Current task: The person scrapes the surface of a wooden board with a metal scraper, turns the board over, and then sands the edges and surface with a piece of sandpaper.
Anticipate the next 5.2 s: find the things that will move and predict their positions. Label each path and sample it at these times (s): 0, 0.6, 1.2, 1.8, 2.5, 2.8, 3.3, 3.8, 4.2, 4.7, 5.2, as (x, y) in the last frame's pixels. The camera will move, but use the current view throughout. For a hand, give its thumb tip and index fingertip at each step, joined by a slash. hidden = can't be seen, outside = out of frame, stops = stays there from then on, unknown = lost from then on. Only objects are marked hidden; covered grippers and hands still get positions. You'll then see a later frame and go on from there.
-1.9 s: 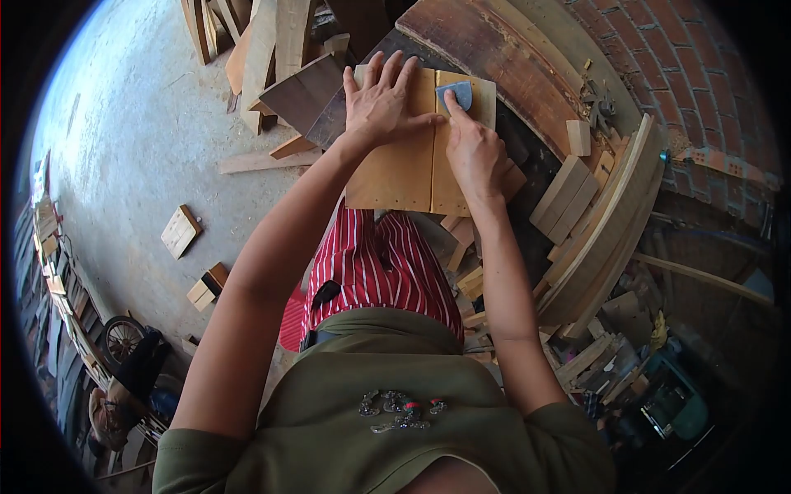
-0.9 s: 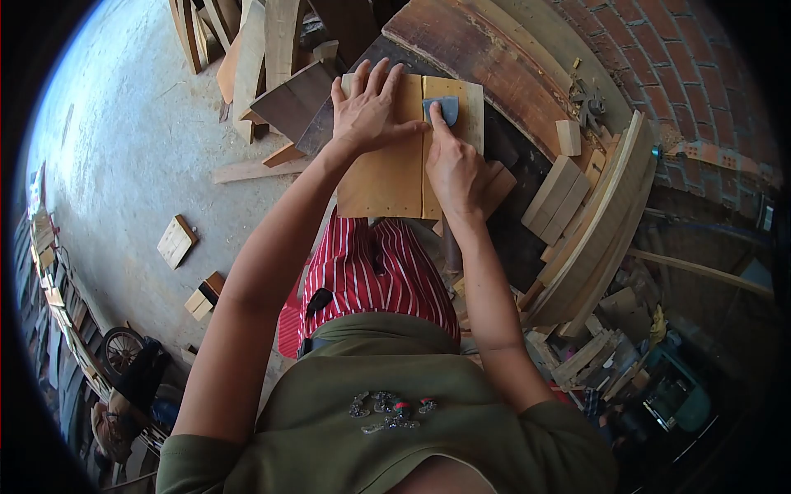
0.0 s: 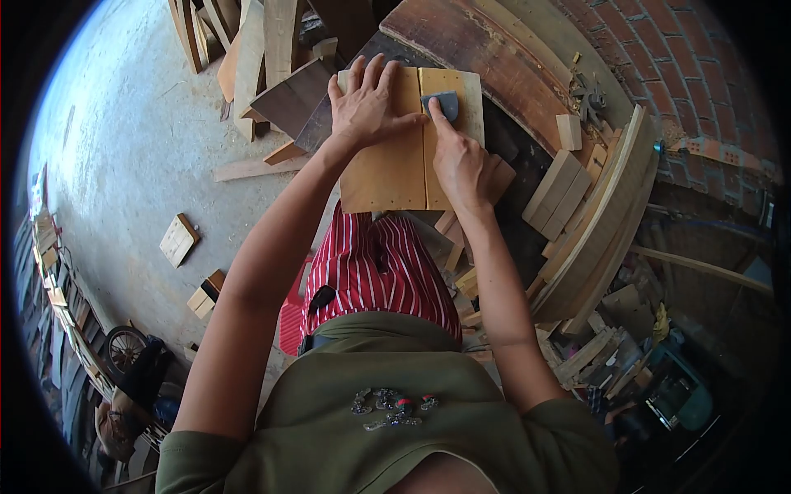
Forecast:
metal scraper: (441, 107) (441, 96) (437, 77) (441, 91) (440, 81) (441, 86) (443, 96) (440, 91) (440, 94) (440, 82) (443, 96)
right hand: (442, 131)/(433, 99) (447, 127)/(434, 91) (446, 109)/(431, 76) (445, 117)/(432, 84) (444, 110)/(430, 76) (446, 114)/(433, 80) (444, 123)/(432, 90) (445, 125)/(430, 92) (445, 125)/(430, 90) (442, 114)/(428, 82) (444, 125)/(430, 90)

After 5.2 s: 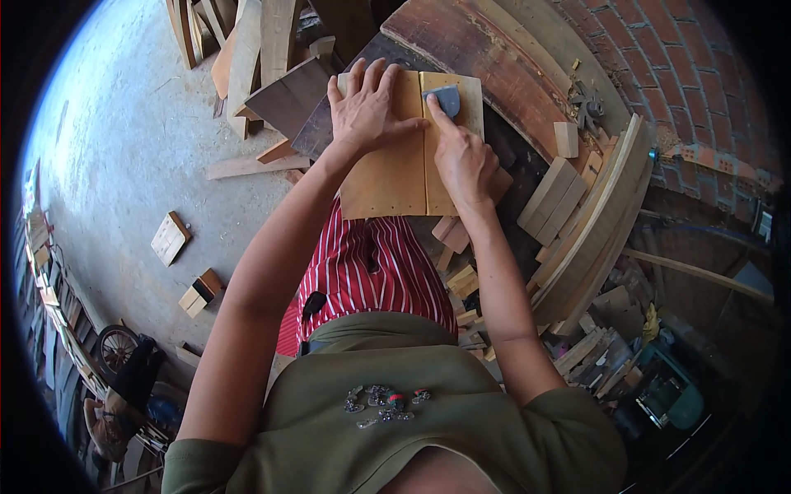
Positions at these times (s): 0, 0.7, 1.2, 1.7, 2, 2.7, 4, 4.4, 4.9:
metal scraper: (444, 103) (446, 104) (442, 89) (444, 105) (444, 112) (443, 111) (412, 130) (410, 111) (411, 111)
left hand: (422, 125)/(392, 64) (421, 126)/(391, 63) (424, 124)/(392, 62) (423, 127)/(393, 64) (419, 123)/(390, 62) (422, 126)/(391, 63) (386, 149)/(383, 62) stops
right hand: (444, 132)/(431, 96) (445, 130)/(432, 98) (445, 117)/(430, 86) (447, 132)/(432, 99) (445, 138)/(431, 106) (442, 137)/(430, 105) (413, 159)/(412, 120) (411, 144)/(411, 104) (413, 144)/(410, 103)

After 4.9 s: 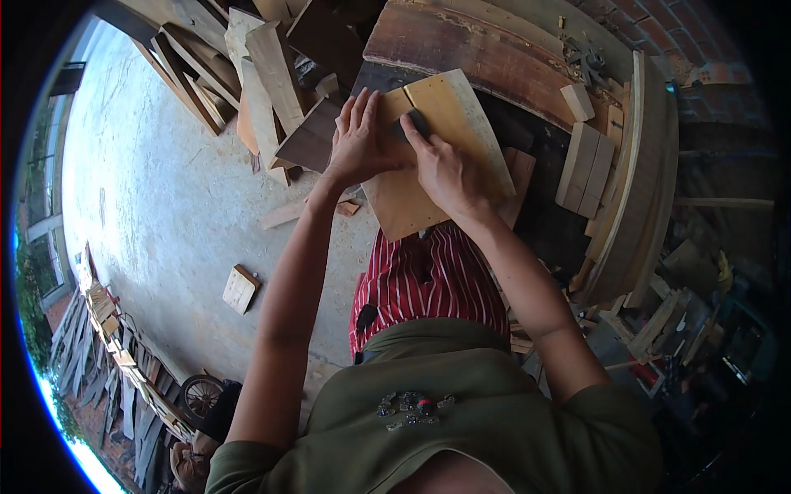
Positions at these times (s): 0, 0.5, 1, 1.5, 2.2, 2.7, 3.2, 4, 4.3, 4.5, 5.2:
yellowish wooden board with a center seam: (431, 152) (434, 149) (433, 147) (431, 147) (389, 162) (387, 144) (413, 135) (388, 133) stops
metal scraper: (412, 126) (411, 120) (410, 120) (448, 117) (449, 179) (490, 195) (482, 190) (442, 191) (440, 191) (431, 184) (432, 184)
left hand: (401, 166)/(374, 90) (405, 164)/(373, 91) (405, 160)/(372, 90) (407, 158)/(358, 91) (330, 131)/(325, 124) (432, 81)/(420, 72) (371, 101)/(336, 71) (363, 122)/(342, 93) (361, 124)/(347, 97) stops
right hand: (424, 156)/(408, 119) (422, 154)/(407, 116) (415, 147)/(403, 111) (450, 143)/(457, 105) (453, 205)/(460, 159) (500, 213)/(504, 179) (489, 214)/(492, 177) (452, 211)/(442, 182) (450, 211)/(437, 185) (445, 208)/(426, 183) (444, 205)/(425, 180)

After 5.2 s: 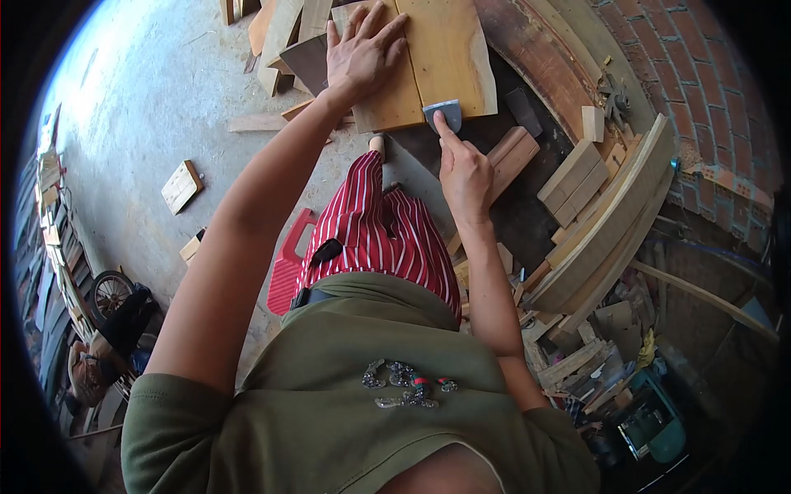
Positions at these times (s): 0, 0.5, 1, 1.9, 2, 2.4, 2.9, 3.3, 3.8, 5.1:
metal scraper: (444, 117) (440, 104) (438, 89) (414, 131) (418, 122) (417, 117) (417, 118) (418, 114) (419, 124) (414, 125)
right hand: (445, 143)/(440, 111) (442, 131)/(437, 101) (441, 112)/(435, 82) (420, 161)/(425, 120) (416, 153)/(423, 116) (417, 150)/(422, 108) (414, 151)/(421, 111) (414, 151)/(419, 106) (418, 164)/(424, 117) (414, 164)/(420, 118)

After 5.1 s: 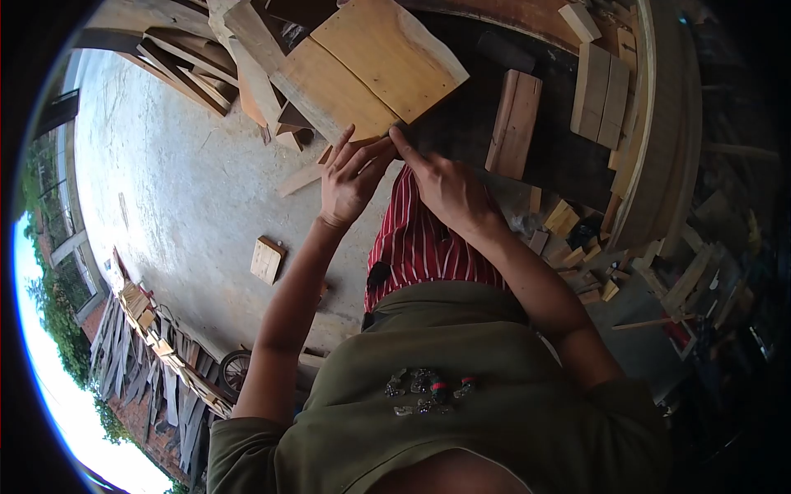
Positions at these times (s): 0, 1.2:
right hand: (422, 169)/(398, 128) (401, 160)/(388, 116)

